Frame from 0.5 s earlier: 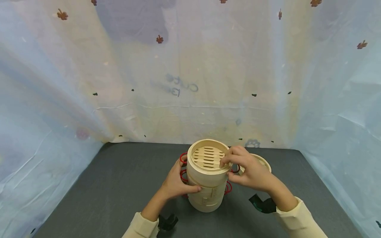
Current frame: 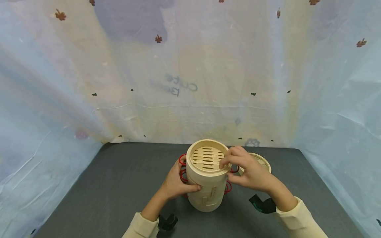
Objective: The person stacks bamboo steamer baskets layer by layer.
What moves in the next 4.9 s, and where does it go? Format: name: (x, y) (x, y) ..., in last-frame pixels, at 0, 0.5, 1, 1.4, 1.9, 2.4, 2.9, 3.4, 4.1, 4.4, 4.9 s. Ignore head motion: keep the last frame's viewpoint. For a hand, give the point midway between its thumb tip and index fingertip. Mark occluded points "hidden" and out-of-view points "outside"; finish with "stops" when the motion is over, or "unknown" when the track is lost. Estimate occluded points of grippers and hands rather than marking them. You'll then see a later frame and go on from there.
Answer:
left hand: (194, 171) (193, 171) (195, 171) (195, 171) (194, 172) (193, 169) (190, 161) (192, 158) stops
right hand: (222, 172) (223, 172) (221, 172) (222, 172) (231, 166) (242, 162) (249, 164) (251, 168) (249, 176) (248, 177) (248, 179)

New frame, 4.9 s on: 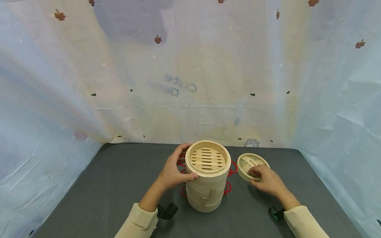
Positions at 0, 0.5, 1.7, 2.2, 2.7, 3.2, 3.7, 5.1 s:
woven bamboo steamer lid: (254, 168) (254, 168) (255, 167) (254, 162) (251, 155) (250, 149) (247, 142) (225, 141)
right hand: (247, 179) (248, 179) (250, 175) (250, 170) (250, 164) (249, 158) (247, 152) (229, 154)

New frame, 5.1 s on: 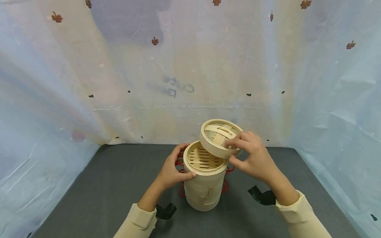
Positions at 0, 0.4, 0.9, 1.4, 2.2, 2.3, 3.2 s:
woven bamboo steamer lid: (221, 138) (213, 142) (207, 148) (205, 152) stops
right hand: (226, 153) (218, 158) (213, 164) (212, 167) (210, 169) stops

